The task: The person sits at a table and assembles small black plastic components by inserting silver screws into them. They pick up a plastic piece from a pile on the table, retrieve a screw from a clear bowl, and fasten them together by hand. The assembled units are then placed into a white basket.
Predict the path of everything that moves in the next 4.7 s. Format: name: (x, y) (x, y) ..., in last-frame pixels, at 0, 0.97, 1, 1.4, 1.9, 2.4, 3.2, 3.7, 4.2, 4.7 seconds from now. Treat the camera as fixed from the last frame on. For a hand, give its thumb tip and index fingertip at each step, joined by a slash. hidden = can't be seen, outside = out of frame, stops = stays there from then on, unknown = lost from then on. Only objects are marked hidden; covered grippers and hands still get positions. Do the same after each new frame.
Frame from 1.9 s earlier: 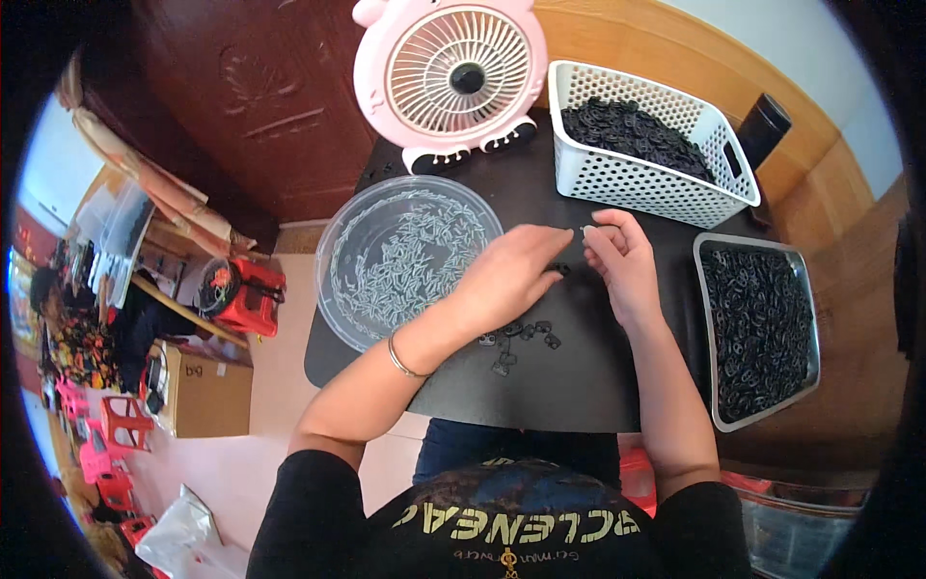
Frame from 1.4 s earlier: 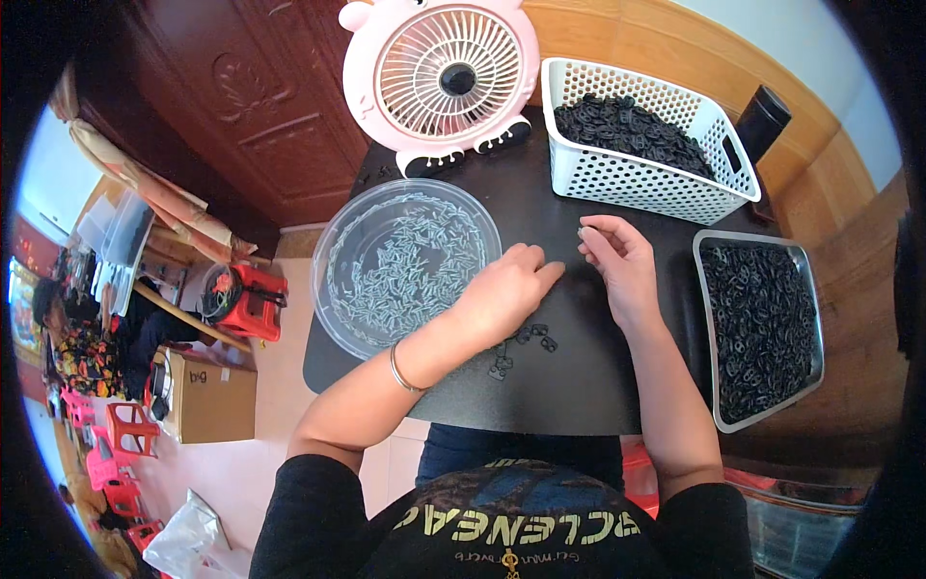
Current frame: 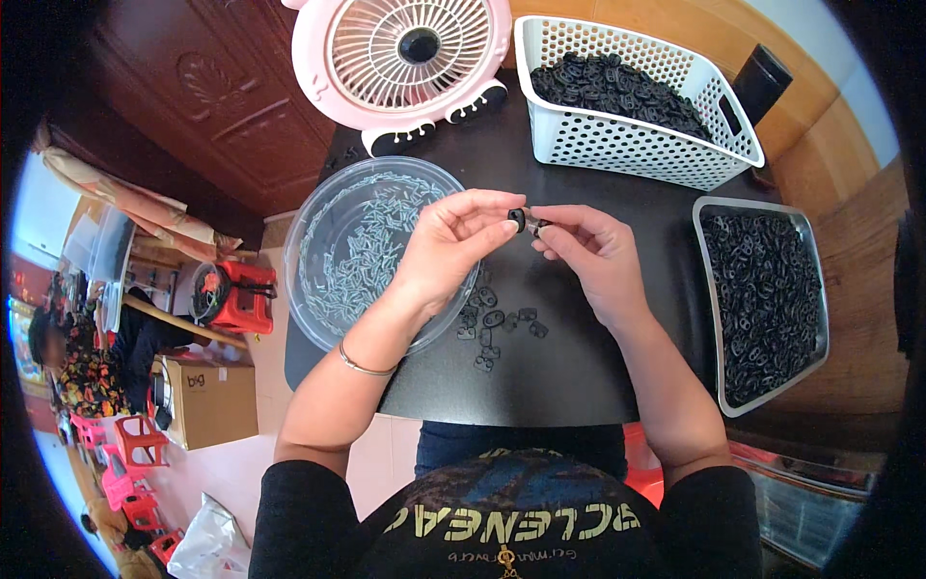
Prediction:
small black plastic base piece: (541, 226) (539, 226) (539, 226) (539, 225) (539, 228) (533, 240) (533, 253) hidden hidden hidden
black oval plastic cap: (517, 219) (526, 225) (526, 225) (529, 223) (534, 225) (530, 232) (534, 250) hidden hidden hidden
left hand: (512, 228)/(519, 200) (516, 230)/(519, 214) (516, 230)/(518, 214) (518, 230)/(520, 214) (522, 235)/(522, 224) (515, 228)/(516, 213) (516, 245)/(517, 212) (356, 179)/(354, 160) (326, 246)/(328, 244) (362, 217)/(356, 214)
right hand: (547, 232)/(535, 214) (543, 239)/(545, 221) (543, 239)/(545, 221) (544, 236)/(547, 222) (541, 239)/(548, 228) (526, 258)/(528, 214) (524, 269)/(525, 236) (602, 49)/(648, 19) (592, 194)/(591, 173) (529, 277)/(527, 268)

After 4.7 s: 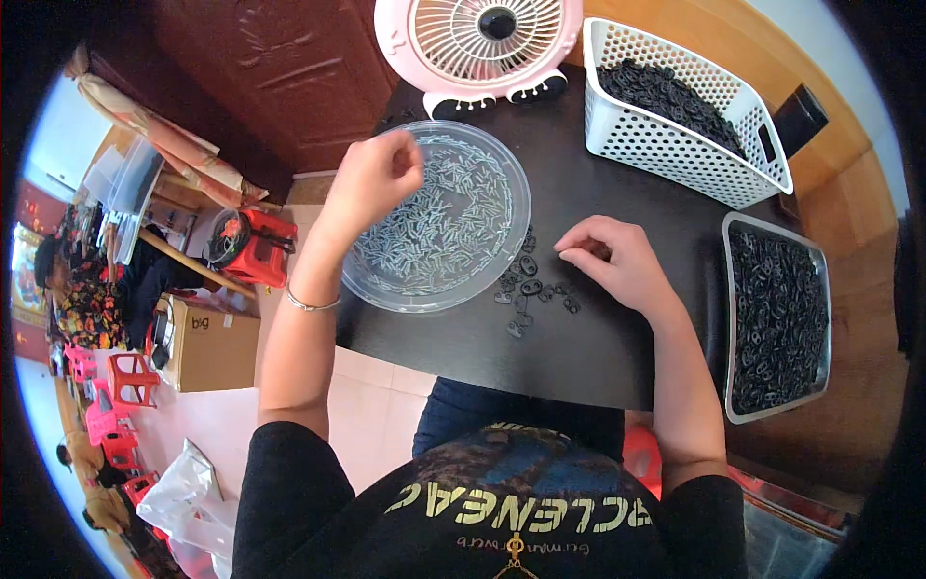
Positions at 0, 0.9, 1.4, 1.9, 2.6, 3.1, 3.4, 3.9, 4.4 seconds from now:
small black plastic base piece: (561, 288) (589, 213) (584, 214) (590, 210) (581, 212) stops
left hand: (417, 171)/(411, 168) (563, 212)/(567, 187) (566, 216)/(568, 187) (572, 208)/(570, 182) (571, 208)/(569, 220) (571, 216)/(569, 214) (569, 205)/(567, 209) stops
right hand: (569, 253)/(568, 245) (597, 218)/(591, 205) (591, 222)/(587, 207) (595, 216)/(592, 205) (589, 222)/(585, 209) (593, 219)/(590, 208) (594, 217)/(593, 206) (591, 222)/(591, 213) (589, 219)/(587, 200)

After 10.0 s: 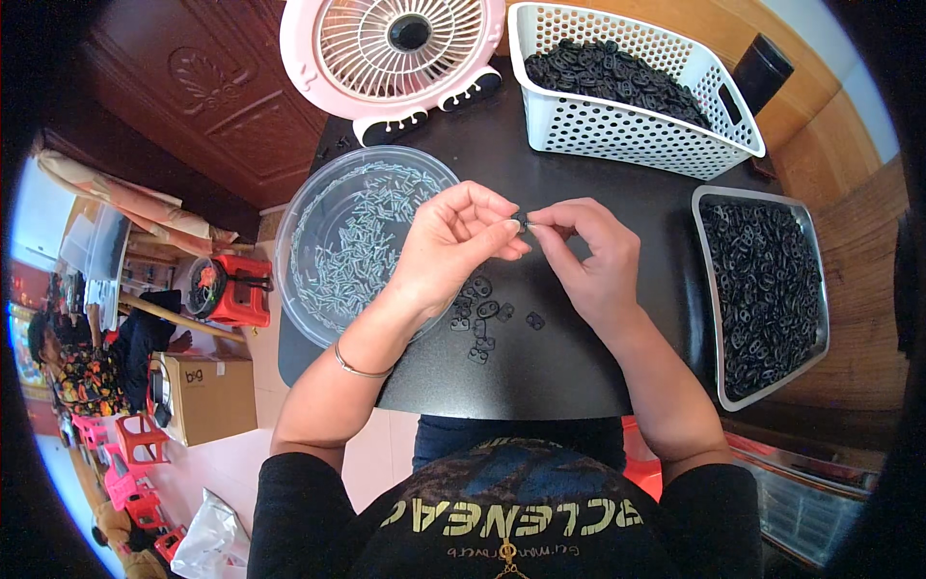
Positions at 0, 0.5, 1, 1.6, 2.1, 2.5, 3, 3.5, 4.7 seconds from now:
small black plastic base piece: (518, 224) (518, 231) (524, 220) (527, 248) (525, 237) (562, 227) (554, 235) (552, 233) (559, 220)
black oval plastic cap: (488, 308) (488, 308) (488, 308) (488, 308) (488, 308) (490, 307) (493, 305) (514, 237) (519, 232)
left hand: (513, 224)/(510, 212) (513, 233)/(509, 224) (513, 229)/(512, 214) (517, 242)/(513, 227) (524, 249)/(515, 243) (494, 323)/(496, 292) (495, 314)/(503, 293) (511, 242)/(525, 220) (516, 241)/(527, 216)
right hand: (543, 226)/(544, 216) (543, 233)/(543, 224) (541, 232)/(540, 213) (530, 253)/(526, 232) (540, 237)/(536, 222) (551, 236)/(562, 210) (548, 242)/(548, 222) (556, 235)/(551, 219) (561, 229)/(551, 220)

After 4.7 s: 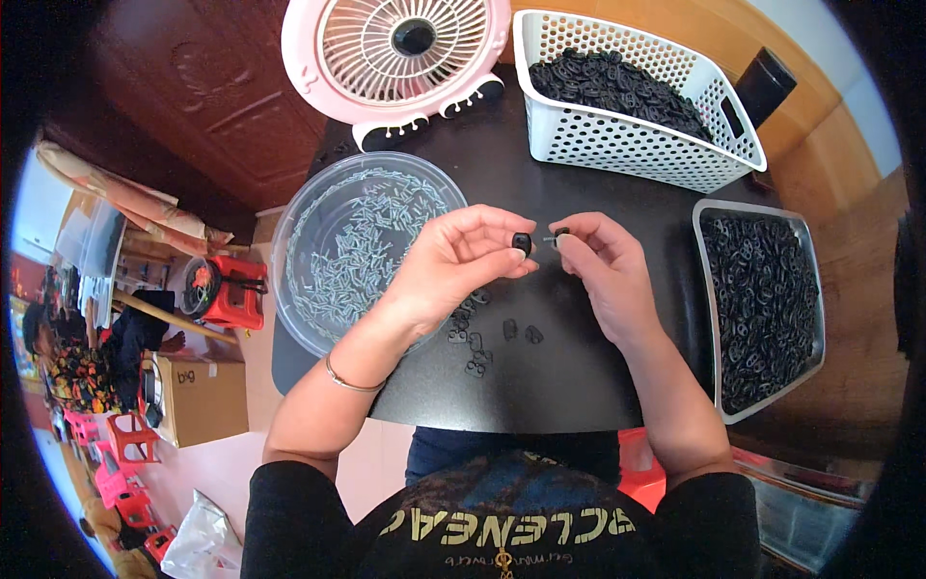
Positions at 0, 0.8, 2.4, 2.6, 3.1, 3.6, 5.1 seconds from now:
small black plastic base piece: (561, 233) (546, 248) (537, 270) (536, 271) (537, 267) (539, 268) (542, 255)
black oval plastic cap: (521, 245) (530, 244) (535, 266) (534, 267) (535, 264) (538, 266) (536, 250)
left hand: (517, 253)/(529, 228) (526, 259)/(535, 227) (520, 261)/(521, 228) (521, 263)/(521, 233) (524, 260)/(522, 234) (524, 261)/(522, 237) (532, 253)/(536, 250)
right hand: (563, 242)/(553, 233) (552, 258)/(550, 247) (529, 288)/(533, 247) (528, 289)/(532, 253) (530, 285)/(533, 248) (531, 285)/(534, 250) (546, 264)/(544, 248)

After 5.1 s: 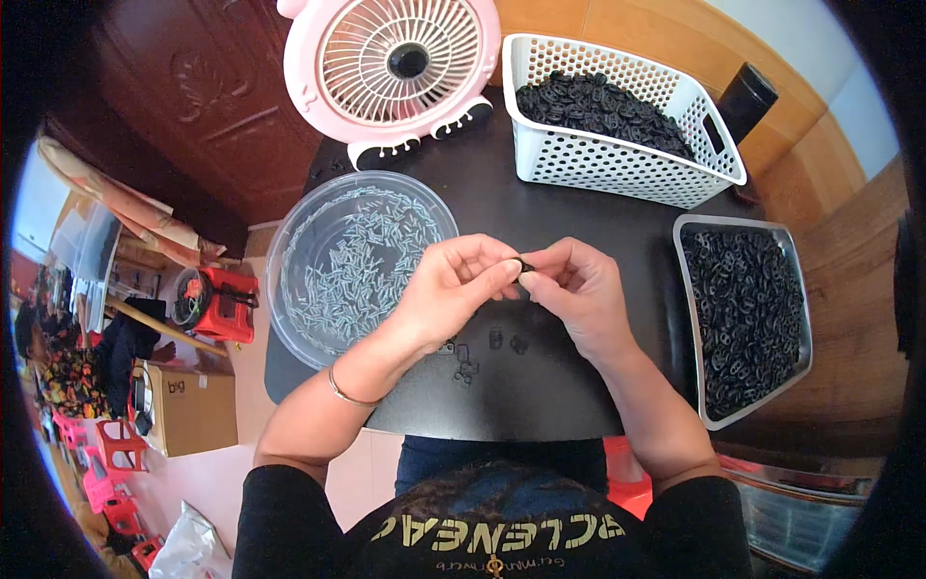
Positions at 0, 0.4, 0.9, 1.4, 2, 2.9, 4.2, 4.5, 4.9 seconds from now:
left hand: (516, 267)/(519, 265) (518, 263)/(522, 265) (513, 261)/(525, 252) (509, 262)/(516, 246) (510, 263)/(515, 253) (508, 257)/(516, 249) (507, 259)/(507, 239) stops
right hand: (529, 278)/(527, 263) (532, 276)/(531, 262) (538, 271)/(541, 257) (536, 272)/(540, 257) (537, 271)/(543, 258) (529, 276)/(533, 247) (520, 288)/(520, 252) stops

